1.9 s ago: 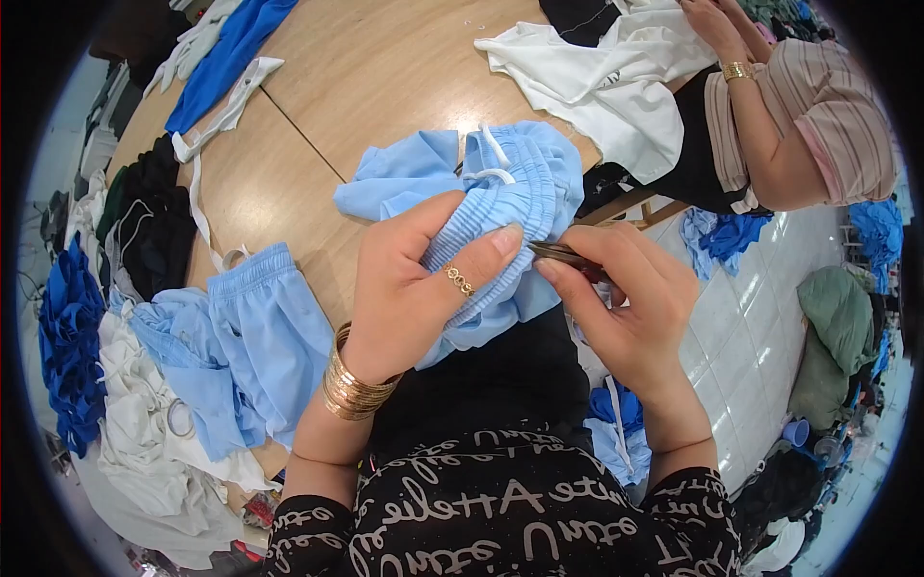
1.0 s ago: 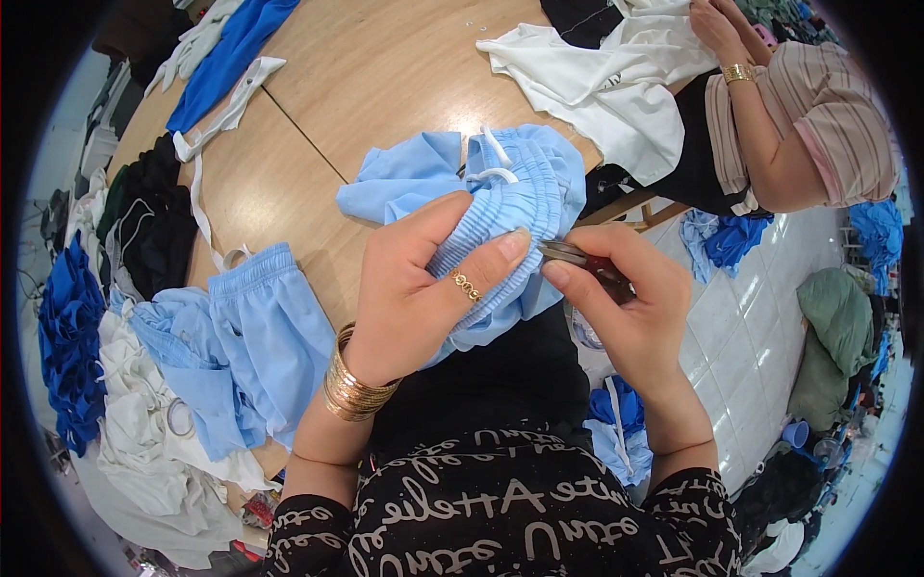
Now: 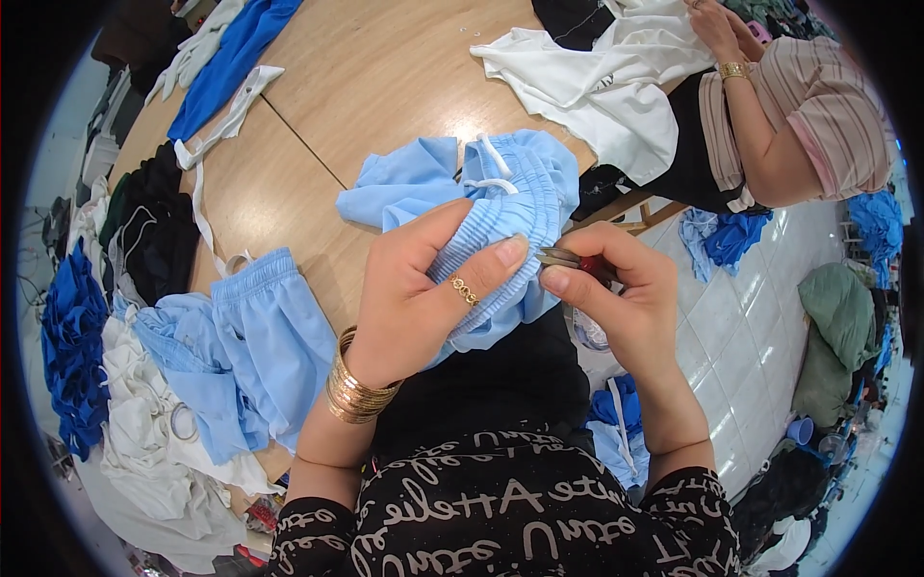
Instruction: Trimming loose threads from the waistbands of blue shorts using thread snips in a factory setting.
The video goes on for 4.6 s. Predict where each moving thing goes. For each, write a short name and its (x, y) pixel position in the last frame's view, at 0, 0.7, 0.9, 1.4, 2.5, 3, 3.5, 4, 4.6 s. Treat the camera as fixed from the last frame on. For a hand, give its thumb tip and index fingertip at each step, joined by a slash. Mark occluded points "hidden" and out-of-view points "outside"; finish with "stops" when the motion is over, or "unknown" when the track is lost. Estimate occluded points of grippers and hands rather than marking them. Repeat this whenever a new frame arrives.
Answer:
light blue shorts with white drawstring: (484, 215) (485, 213) (486, 213) (486, 214) (481, 234) (491, 230) (499, 231) (501, 230) (506, 272)
red-handled thread snips: (575, 261) (570, 264) (570, 264) (602, 248) (588, 266) (616, 227) (618, 223) (607, 227) (623, 293)
left hand: (519, 246)/(505, 247) (519, 244)/(494, 249) (516, 249)/(495, 249) (516, 239)/(511, 235) (527, 324)/(511, 260) (520, 319)/(502, 271) (513, 323)/(468, 308) (512, 333)/(478, 318) (532, 344)/(535, 242)
right hand: (544, 280)/(549, 262) (545, 275)/(549, 261) (547, 277)/(548, 267) (564, 256)/(573, 244) (529, 274)/(537, 263) (551, 241)/(561, 238) (556, 236)/(562, 234) (553, 241)/(550, 242) (585, 303)/(616, 260)

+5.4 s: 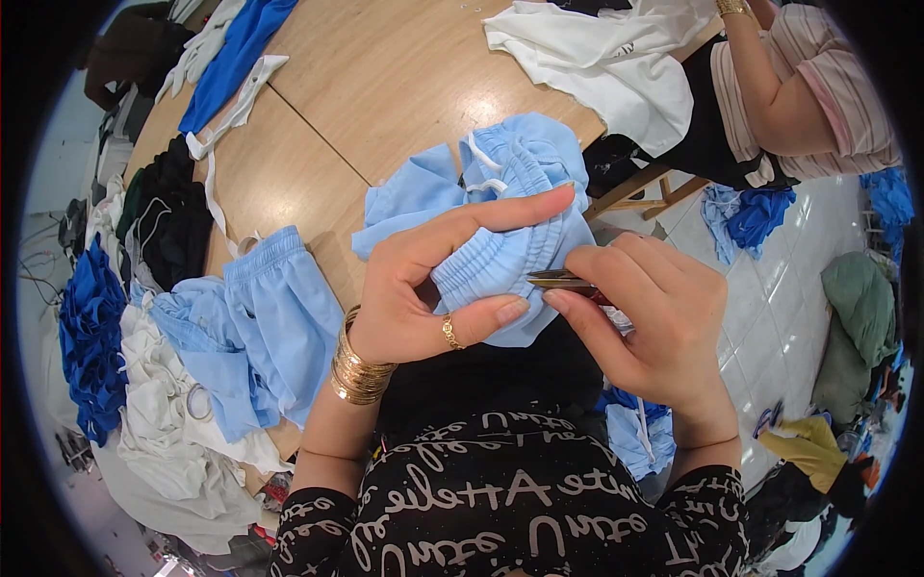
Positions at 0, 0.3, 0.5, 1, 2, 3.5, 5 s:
light blue shorts with white drawstring: (498, 241) (501, 238) (501, 239) (497, 236) (537, 196) (505, 220) (516, 220)
red-handled thread snips: (572, 284) (570, 282) (570, 283) (570, 281) (550, 237) (607, 264) (621, 260)
left hand: (522, 319)/(532, 207) (521, 316)/(535, 206) (521, 317)/(534, 205) (516, 301)/(540, 201) (499, 285)/(484, 213) (537, 261)/(496, 273) (545, 249)/(544, 222)
right hand: (566, 294)/(586, 283) (568, 291)/(584, 280) (566, 291)/(583, 281) (553, 291)/(573, 271) (506, 242)/(533, 248) (589, 273)/(612, 249) (581, 271)/(603, 256)

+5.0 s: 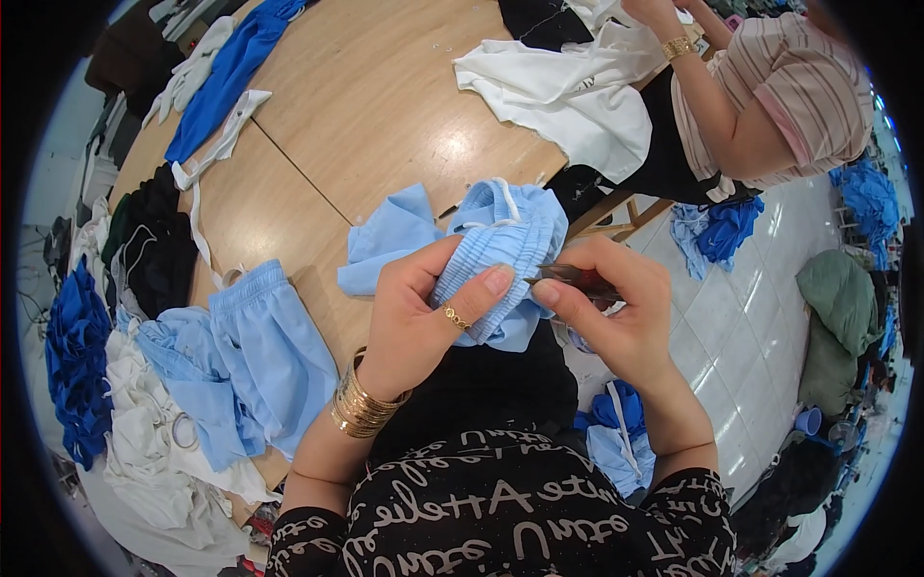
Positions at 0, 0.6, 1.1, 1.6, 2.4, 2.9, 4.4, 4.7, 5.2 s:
light blue shorts with white drawstring: (481, 251) (482, 252) (481, 254) (479, 256) (487, 248) (492, 255) (501, 244) (502, 256) (511, 256)
red-handled thread snips: (577, 281) (576, 288) (574, 292) (572, 294) (557, 285) (575, 322) (591, 288) (595, 308) (598, 318)
left hand: (506, 275)/(506, 252) (513, 286)/(506, 260) (516, 291)/(507, 265) (511, 292)/(507, 265) (507, 300)/(500, 273) (518, 328)/(512, 287) (535, 268)/(538, 261) (539, 275)/(541, 269) (550, 276)/(549, 271)
right hand: (541, 293)/(562, 279) (552, 293)/(578, 281) (551, 298)/(573, 288) (551, 299)/(570, 288) (525, 301)/(561, 302) (534, 293)/(563, 320) (549, 297)/(573, 305) (550, 311)/(578, 313) (547, 313)/(590, 318)

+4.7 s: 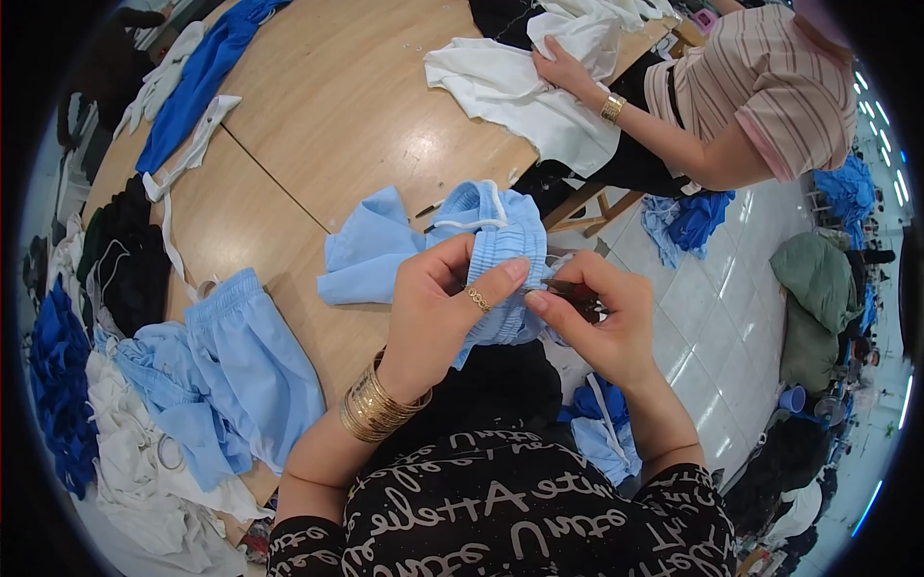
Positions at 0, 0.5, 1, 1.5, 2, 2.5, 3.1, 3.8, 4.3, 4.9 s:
light blue shorts with white drawstring: (479, 248) (489, 247) (495, 248) (493, 265) (513, 268) (544, 291) (544, 277) (503, 275) stops
red-handled thread snips: (576, 296) (580, 305) (567, 316) (554, 302) (546, 345) (628, 311) (632, 292) (579, 324) stops
left hand: (518, 265)/(520, 259) (530, 265)/(528, 261) (542, 269)/(534, 259) (504, 328)/(496, 304) (489, 342)/(480, 312) (488, 339)/(476, 311) (516, 321)/(498, 287) (525, 345)/(517, 305) (530, 328)/(513, 306) (526, 334)/(501, 322)
right hand: (531, 302)/(560, 301) (528, 304)/(571, 305) (559, 276)/(562, 307) (517, 313)/(545, 324) (526, 312)/(528, 344) (630, 285)/(623, 311) (627, 301)/(620, 325) (561, 331)/(572, 320) (557, 332)/(573, 323) unknown

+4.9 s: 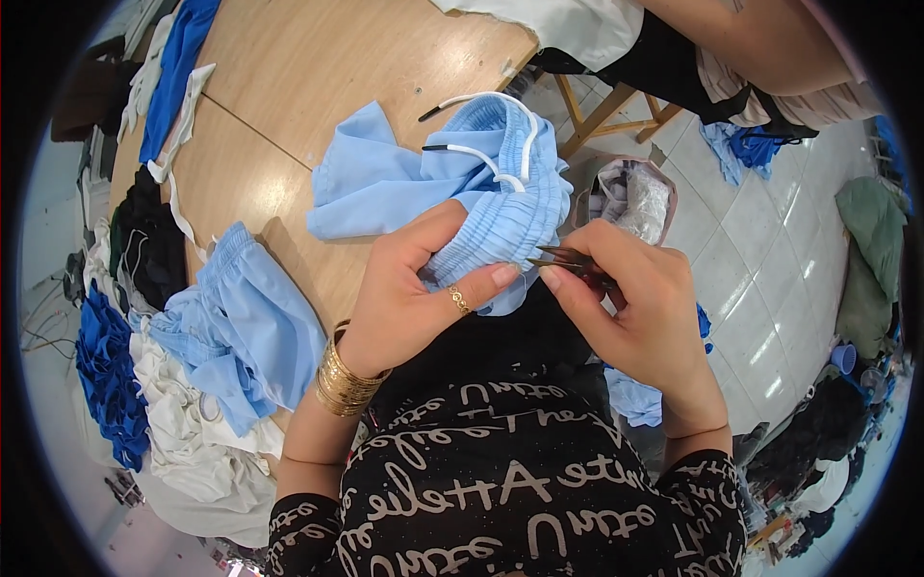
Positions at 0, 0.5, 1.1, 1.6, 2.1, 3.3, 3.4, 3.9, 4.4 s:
red-handled thread snips: (578, 261) (579, 262) (582, 269) (582, 270) (583, 271) (592, 260) (592, 260) (597, 265) (602, 264)
left hand: (510, 274)/(482, 256) (521, 269)/(495, 249) (511, 273)/(497, 250) (514, 273)/(476, 264) (515, 275)/(470, 267) (527, 249)/(528, 227) (526, 249)/(527, 227) (531, 257)/(504, 247) (532, 259)/(511, 246)

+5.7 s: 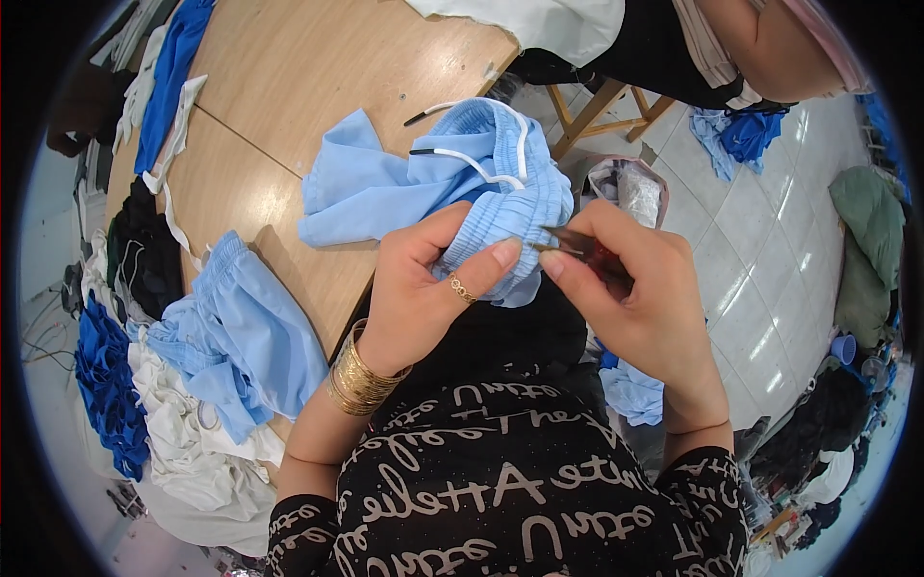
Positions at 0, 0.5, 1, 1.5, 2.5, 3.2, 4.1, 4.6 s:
light blue shorts with white drawstring: (476, 196) (475, 192) (474, 195) (473, 170) (448, 162) (484, 202) (478, 202) (463, 202)
red-handled thread snips: (582, 250) (608, 280) (595, 283) (618, 249) (589, 220) (631, 182) (626, 177) (614, 269)
left hand: (512, 248)/(506, 243) (513, 240)/(516, 224) (529, 215)/(546, 226) (535, 195)/(545, 206) (487, 166)/(495, 165) (523, 258)/(508, 213) (498, 267)/(500, 220) (487, 246)/(494, 213)
right hand: (557, 261)/(579, 258) (546, 255)/(550, 203) (550, 259)/(563, 256) (566, 232)/(566, 235) (542, 226)/(562, 182) (558, 166)/(573, 180) (555, 162)/(566, 166) (541, 234)/(544, 215)

